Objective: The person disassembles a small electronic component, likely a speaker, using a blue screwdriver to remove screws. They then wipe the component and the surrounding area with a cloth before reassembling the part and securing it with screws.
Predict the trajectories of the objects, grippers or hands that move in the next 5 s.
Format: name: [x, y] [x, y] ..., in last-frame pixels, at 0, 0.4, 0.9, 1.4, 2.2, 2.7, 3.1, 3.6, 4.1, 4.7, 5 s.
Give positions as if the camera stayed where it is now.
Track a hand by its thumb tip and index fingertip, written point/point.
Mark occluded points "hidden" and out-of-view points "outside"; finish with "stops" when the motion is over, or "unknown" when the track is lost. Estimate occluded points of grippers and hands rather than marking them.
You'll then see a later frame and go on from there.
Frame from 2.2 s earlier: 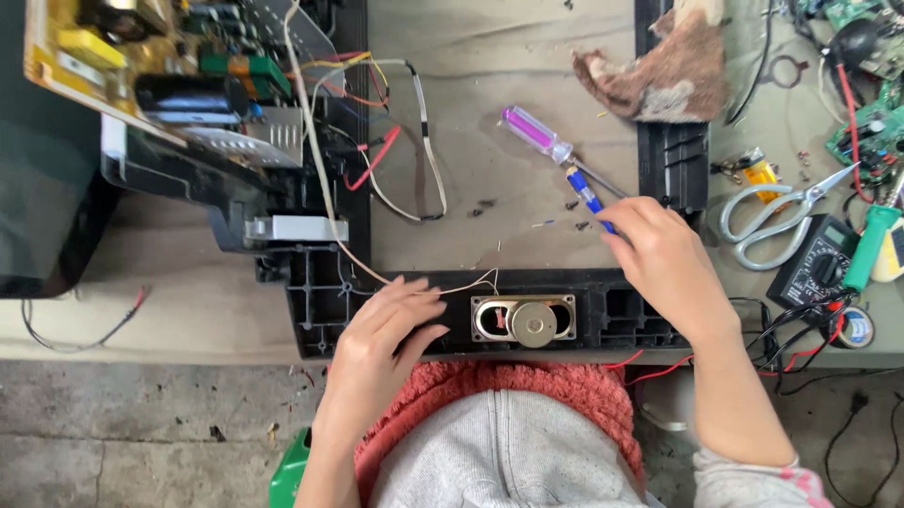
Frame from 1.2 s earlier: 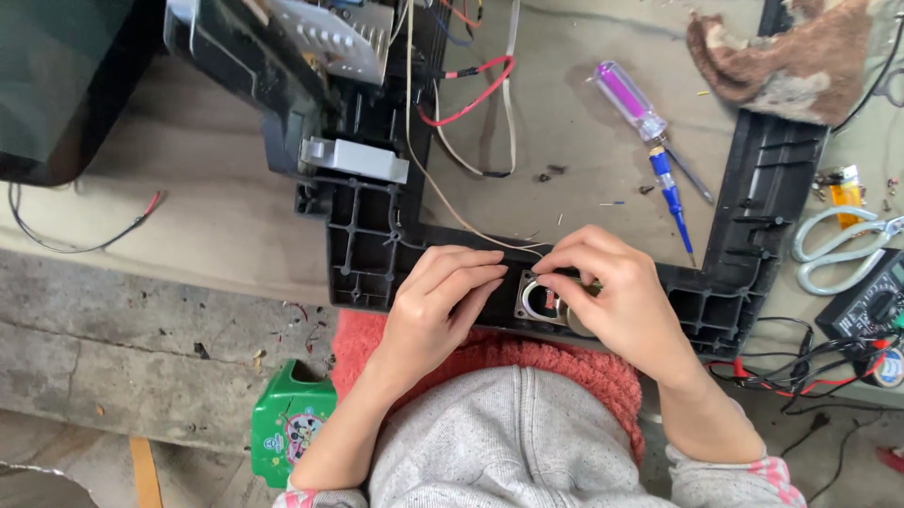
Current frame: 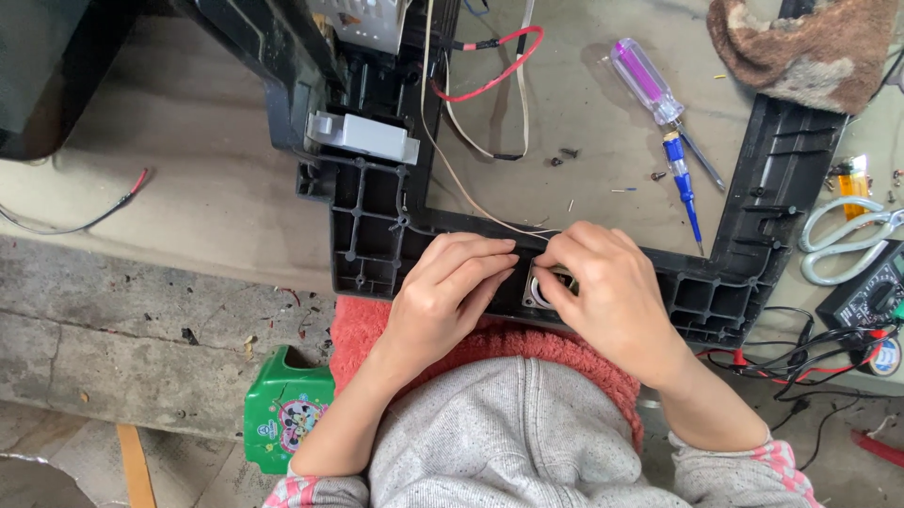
purple-handled screwdriver: [665, 109] [665, 109] [676, 87] [693, 283] [657, 281] [638, 297] [628, 310] [644, 292] [646, 282] [619, 294] [623, 281]
left hand: [507, 264]/[514, 260] [512, 275]/[519, 262] [537, 275]/[534, 265] [548, 272]/[552, 258] [552, 273]/[558, 257] [550, 270]/[563, 260] [546, 267]/[565, 255] [599, 286]/[584, 275] [588, 288]/[592, 256] [582, 283]/[587, 267] [580, 280]/[577, 267]
right hand: [541, 270]/[543, 267] [610, 182]/[631, 145] [659, 102]/[684, 85] [711, 299]/[673, 253] [678, 302]/[643, 258] [635, 290]/[635, 267] [597, 330]/[643, 281] [605, 312]/[638, 252] [620, 304]/[645, 250] [616, 316]/[637, 263] [609, 315]/[659, 259]

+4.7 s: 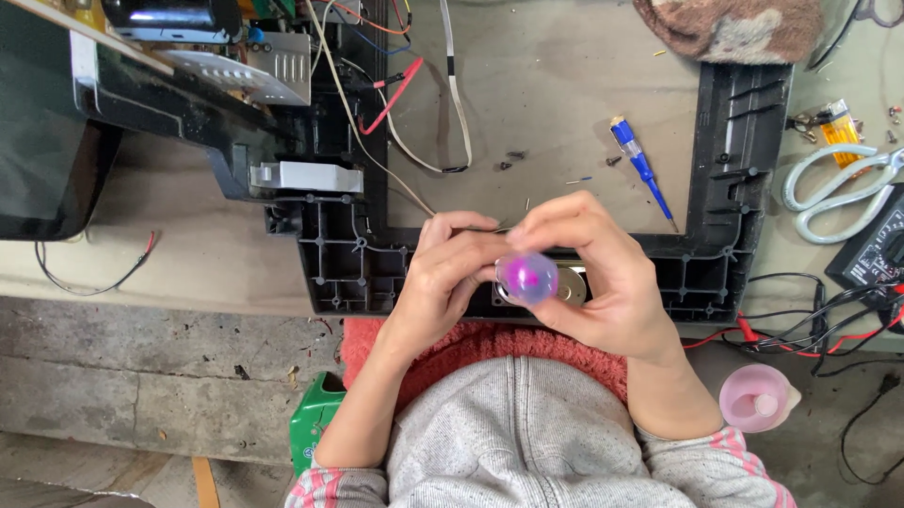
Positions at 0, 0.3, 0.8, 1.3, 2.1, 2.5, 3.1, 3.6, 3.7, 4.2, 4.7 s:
purple-handled screwdriver: [524, 277] [522, 264] [540, 280] [537, 271] [529, 279] [540, 275] [529, 301] [534, 287] [555, 283] [552, 295] [558, 324]
left hand: [505, 271]/[511, 256] [508, 269]/[502, 258] [514, 275]/[504, 260] [512, 274]/[502, 264] [510, 270]/[504, 261] [514, 278]/[513, 261] [516, 282]/[509, 260] [514, 279]/[513, 266] [520, 286]/[517, 262] [514, 272]/[507, 278] [509, 270]/[506, 281]
right hand: [514, 296]/[522, 245] [505, 297]/[535, 238] [498, 297]/[514, 256] [503, 286]/[513, 249] [500, 307]/[506, 247] [501, 292]/[508, 253] [488, 327]/[510, 280] [503, 311]/[516, 268] [502, 302]/[521, 267] [499, 331]/[505, 280] [529, 344]/[516, 296]

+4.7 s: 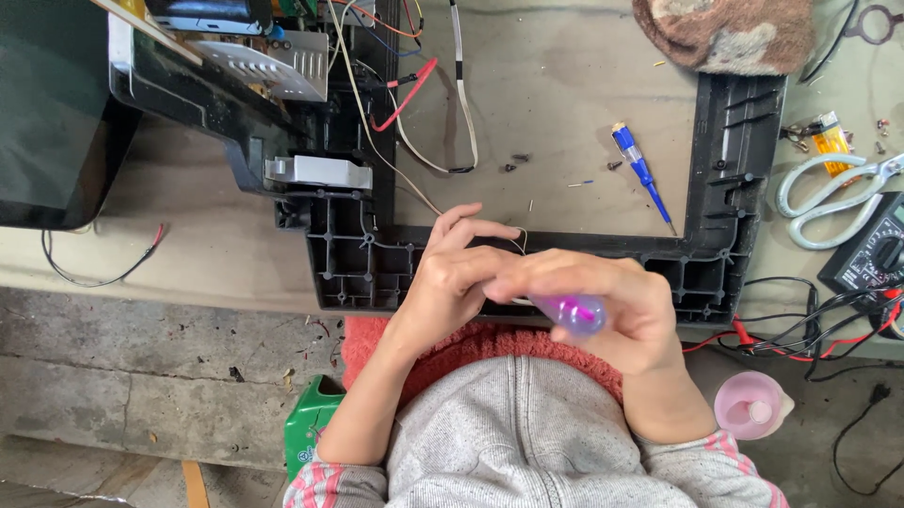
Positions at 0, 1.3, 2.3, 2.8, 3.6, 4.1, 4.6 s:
purple-handled screwdriver: [568, 309] [558, 282] [534, 293] [544, 294] [554, 306] [554, 305] [539, 295]
left hand: [516, 265]/[512, 276] [522, 268]/[531, 267] [515, 274]/[512, 273] [513, 267]/[525, 275] [517, 274]/[521, 281] [516, 273]/[526, 278] [503, 270]/[511, 277]
right hand: [539, 329]/[529, 282] [529, 301]/[589, 254] [517, 313]/[511, 244] [529, 321]/[520, 269] [533, 315]/[528, 281] [523, 329]/[516, 286] [526, 325]/[514, 267]

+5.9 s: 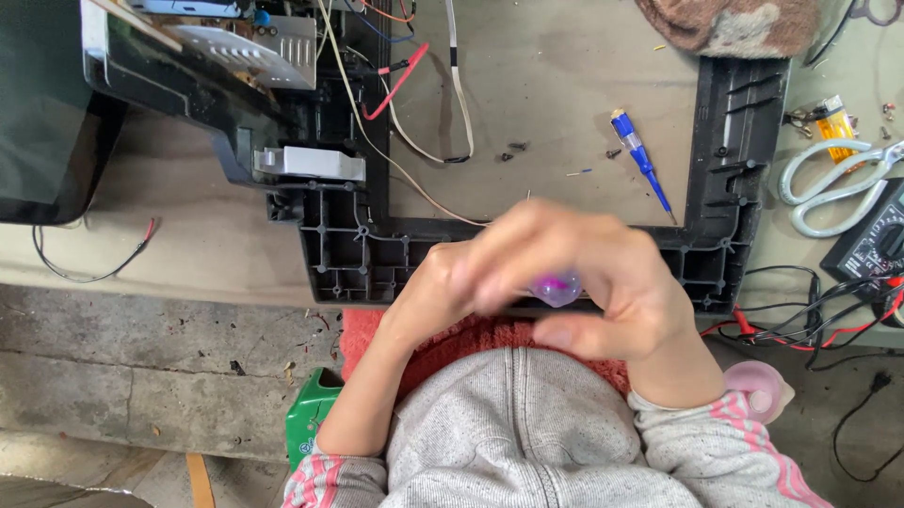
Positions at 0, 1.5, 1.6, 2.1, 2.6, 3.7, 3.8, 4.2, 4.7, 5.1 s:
purple-handled screwdriver: [551, 285] [527, 294] [507, 256] [617, 298] [557, 280] [560, 355] [584, 323] [569, 327] [549, 329] [572, 300]
left hand: [477, 278]/[477, 281] [484, 263]/[498, 265] [483, 263]/[494, 263] [521, 274]/[535, 268] [513, 270]/[501, 280] [505, 257]/[535, 295] [514, 262]/[551, 292] [522, 267]/[546, 290] [520, 241]/[529, 292] [515, 311]/[520, 270]
right hand: [528, 328]/[490, 293] [447, 333]/[438, 359] [435, 272]/[427, 304] [584, 271]/[532, 253] [470, 294]/[435, 307] [487, 357]/[449, 343] [564, 296]/[504, 280] [537, 315]/[498, 311] [515, 359]/[509, 326] [543, 288]/[563, 269]

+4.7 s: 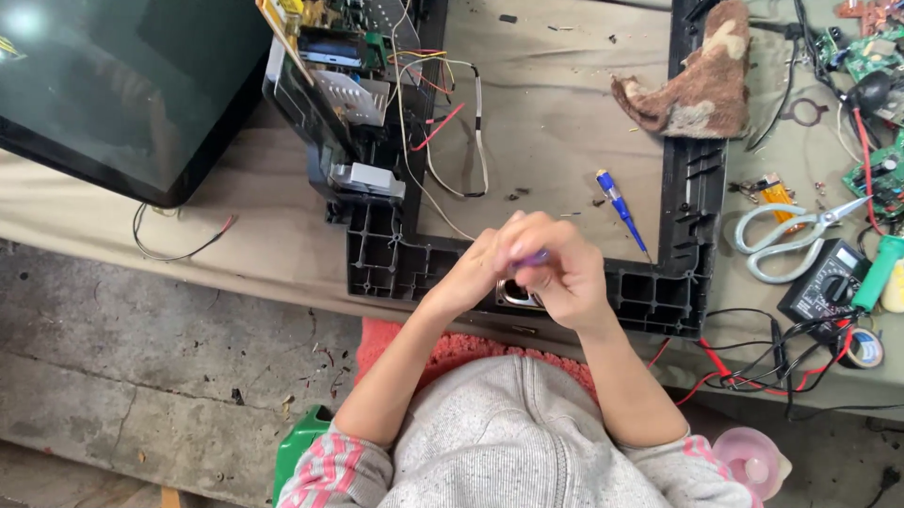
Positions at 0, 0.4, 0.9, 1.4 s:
purple-handled screwdriver: [531, 258] [548, 239] [521, 234] [519, 236]
left hand: [517, 227]/[522, 275] [510, 277]/[516, 246] [519, 258]/[509, 255] [513, 255]/[511, 259]
right hand: [507, 277]/[505, 257] [529, 232]/[541, 217] [526, 248]/[519, 195] [514, 260]/[515, 190]

